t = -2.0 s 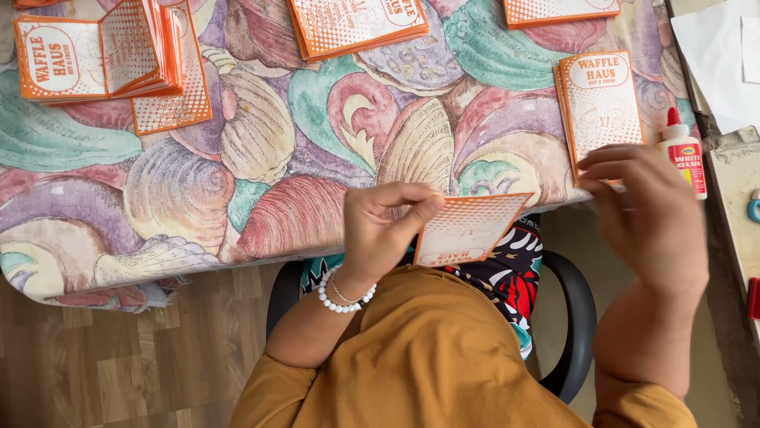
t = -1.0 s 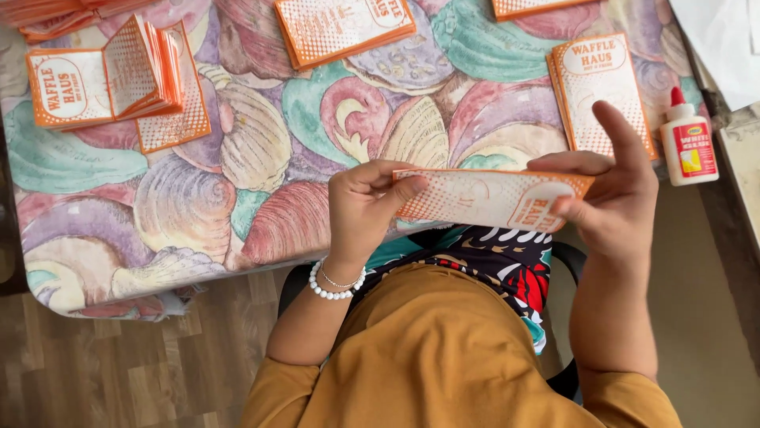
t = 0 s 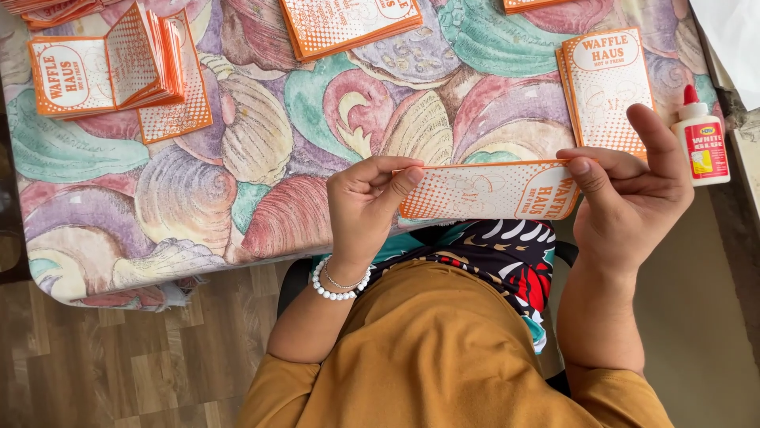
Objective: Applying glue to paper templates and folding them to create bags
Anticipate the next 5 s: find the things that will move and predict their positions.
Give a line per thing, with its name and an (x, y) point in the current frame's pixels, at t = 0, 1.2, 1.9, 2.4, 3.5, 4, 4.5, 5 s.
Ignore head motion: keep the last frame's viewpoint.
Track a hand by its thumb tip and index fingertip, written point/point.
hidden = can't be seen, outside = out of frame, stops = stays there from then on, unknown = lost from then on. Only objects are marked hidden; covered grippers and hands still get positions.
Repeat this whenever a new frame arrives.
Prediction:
folded orange and white Waffle Haus paper bag: (489, 190) (456, 160) (465, 156) (468, 161) (614, 90) (611, 93) (611, 101) (648, 58)
stack of finished Waffle Haus paper bags: (608, 95) (608, 95) (608, 95) (608, 95) (608, 95) (608, 99) (605, 105) (642, 61)
left hand: (419, 171)/(419, 167) (438, 198)/(427, 153) (436, 197)/(427, 151) (437, 197)/(427, 153) (374, 72)/(369, 36) (593, 116)/(563, 76) (583, 112)/(574, 94) (603, 75)/(562, 25)
right hand: (573, 156)/(637, 113) (452, 164)/(447, 122) (506, 144)/(510, 97) (531, 146)/(526, 111) (664, 101)/(661, 70) (631, 86)/(656, 67) (628, 86)/(633, 80) (638, 63)/(687, 7)

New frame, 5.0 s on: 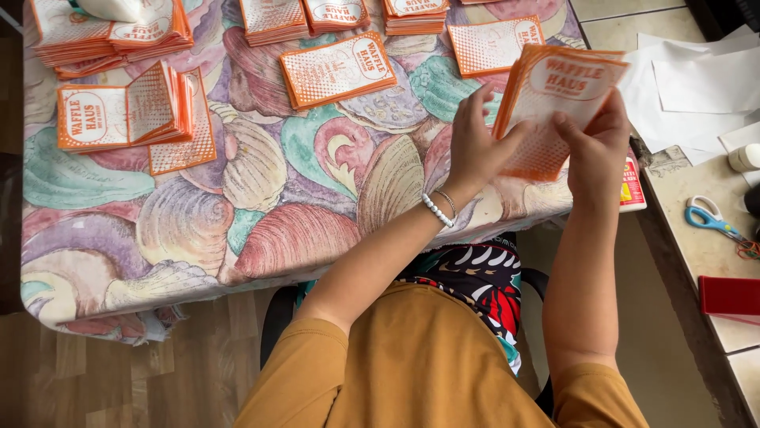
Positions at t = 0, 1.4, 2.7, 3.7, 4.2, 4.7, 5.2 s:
folded orange and white Waffle Haus paper bag: (560, 113) (514, 109) (509, 37) hidden hidden hidden hidden
stack of finished Waffle Haus paper bags: (556, 115) (512, 112) (507, 38) (500, 41) stops
orange and white Waffle Haus paper template: (338, 69) (338, 69) (338, 69) (338, 73) (351, 78) (388, 117) (491, 144)
left hand: (531, 125)/(499, 89) (523, 157)/(505, 57) (476, 85)/(507, 10) (318, 121)/(269, 30) (320, 117)/(264, 28) (361, 124)/(355, 68) (404, 181)/(391, 163)
right hand: (553, 116)/(580, 79) (551, 104)/(567, 78) (529, 72)/(563, 2) (339, 107)/(302, 38) (337, 97)/(327, 46) (389, 110)/(384, 98) (439, 174)/(467, 142)

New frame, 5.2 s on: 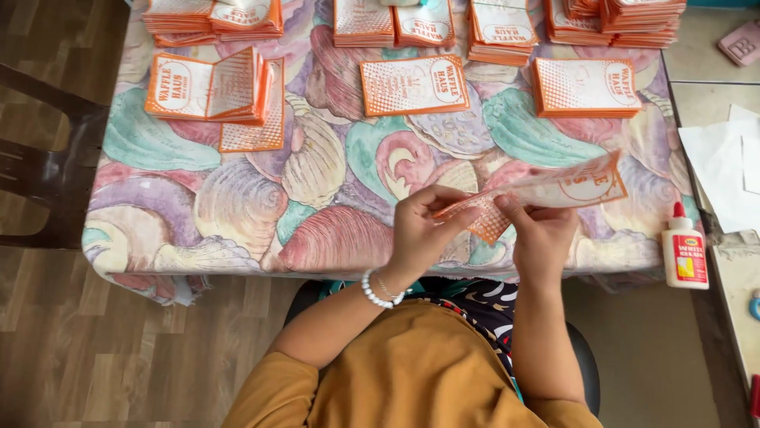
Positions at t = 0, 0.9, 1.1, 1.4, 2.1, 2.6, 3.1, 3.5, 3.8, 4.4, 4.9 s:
orange and white Waffle Haus paper template: (473, 218) (331, 197) (334, 199) (332, 196) (332, 195) (334, 198) (338, 192) (342, 189) (339, 182) stops
orange and white Waffle Haus paper template: hidden (383, 165) (383, 165) (383, 165) (421, 172) (414, 179) (405, 182) stops
orange and white Waffle Haus paper template: hidden (427, 185) (427, 185) (427, 185) (491, 190) (494, 189) (494, 189) (493, 190) (480, 184) (477, 185) (472, 181)
orange and white Waffle Haus paper template: (560, 187) (459, 186) (465, 183) (505, 167) (560, 173) stops
left hand: (475, 208)/(463, 188) (331, 211)/(298, 157) (348, 212)/(357, 184) (384, 227)/(395, 190) (399, 234)/(403, 194) (341, 229)/(326, 185) (341, 224)/(329, 180) (382, 234)/(380, 189) (388, 235)/(383, 192) (461, 251)/(473, 214) (458, 245)/(473, 207)
right hand: (501, 206)/(537, 179) (464, 198)/(480, 207) (474, 190)/(493, 151) (469, 201)/(507, 160) (481, 215)/(482, 181) (384, 252)/(391, 201) (374, 238)/(377, 197) (461, 214)/(476, 179) (436, 204)/(447, 172) (502, 188)/(523, 155) (504, 183)/(527, 142)

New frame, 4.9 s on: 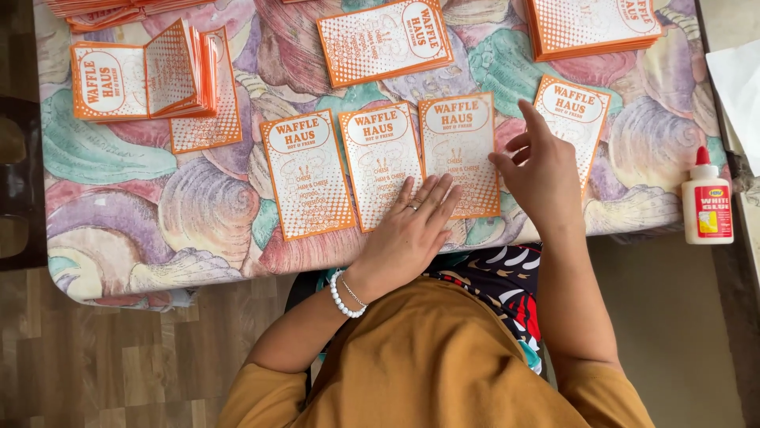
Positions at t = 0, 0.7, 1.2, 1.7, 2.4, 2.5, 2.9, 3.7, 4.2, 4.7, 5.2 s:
orange and white Waffle Haus paper template: (568, 133) (547, 141) (543, 133) stops
Waffle Haus paper template with white inside: (384, 40) (384, 40) (388, 39) (387, 39) (573, 183) (602, 182) (678, 135) (622, 153) (618, 154) (626, 167) (624, 159)
white glue bottle with red tip: (707, 204) (707, 204) (707, 204) (707, 204) (707, 204) (707, 204) (707, 204) (707, 204) (707, 204) (670, 218) (630, 234)
left hand: (450, 232)/(462, 190) (428, 225)/(437, 179) (393, 251)/(392, 216) (360, 237)/(363, 216) (518, 193)/(505, 153) (549, 195)/(537, 151) (614, 158)/(627, 107) (537, 205)/(567, 188) (535, 228)/(563, 212) (536, 233)/(559, 210) (542, 239)/(558, 215)
right hand: (496, 156)/(520, 105) (519, 211)/(521, 164) (385, 91)/(375, 65) (397, 55)/(400, 56) (632, 200)/(614, 207) (662, 214)/(646, 201) (687, 168)/(722, 149) (633, 210)/(622, 179) (702, 236)/(727, 193) outside (614, 217)/(663, 220)

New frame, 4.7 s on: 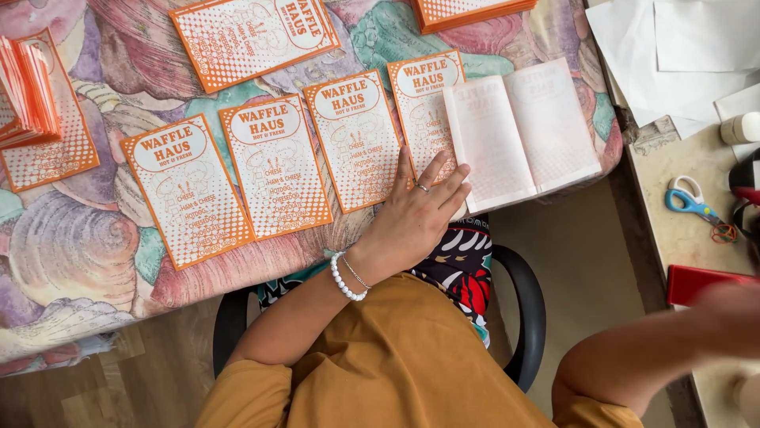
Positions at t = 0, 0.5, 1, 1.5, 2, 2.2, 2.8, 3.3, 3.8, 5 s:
white glue bottle with red tip: (574, 178) (536, 201) (533, 207) (553, 210) (572, 207) (600, 201) (576, 214) (607, 207) (690, 245) (647, 216)
left hand: (449, 214)/(468, 188) (455, 219)/(468, 193) (454, 222)/(468, 196) (452, 222)/(467, 196) (450, 220)/(465, 197) (450, 220)/(464, 196) (451, 220)/(466, 197) (448, 220)/(465, 197) (461, 217)/(485, 190) (484, 170)/(491, 146)
right hand: (715, 251)/(717, 257) (518, 188)/(561, 185) (516, 192)/(544, 209) (537, 197)/(576, 213) (561, 193)/(599, 214) (587, 185)/(610, 201) (574, 192)/(586, 200) (602, 187)/(613, 197) (721, 239)/(702, 227) (657, 207)/(644, 206)

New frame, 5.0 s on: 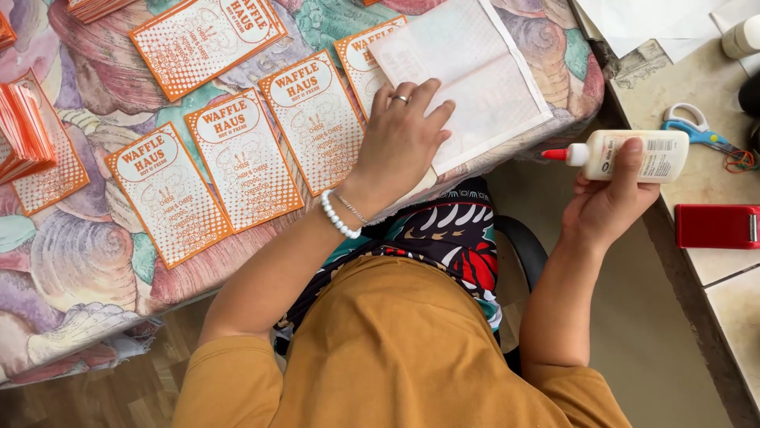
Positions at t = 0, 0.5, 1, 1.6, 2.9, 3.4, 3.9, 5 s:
Waffle Haus paper template with white inside: (461, 86) (450, 82) (444, 79) stops
white glue bottle with red tip: (632, 156) (519, 165) (506, 168) (519, 164) (618, 123) (621, 133) (604, 135) (700, 130)
left hand: (446, 134)/(448, 108) (434, 165)/(437, 140) (431, 162)/(436, 138) (432, 162)/(435, 140) (430, 162)/(435, 138) (430, 163)/(435, 138) (430, 163)/(435, 138) (421, 123)/(422, 95)
right hand: (636, 143)/(629, 145) (490, 155)/(516, 154) (485, 156)/(523, 159) (502, 147)/(538, 149) (608, 106)/(653, 112) (613, 115)/(655, 119) (597, 112)/(618, 119) (707, 138)/(736, 127)

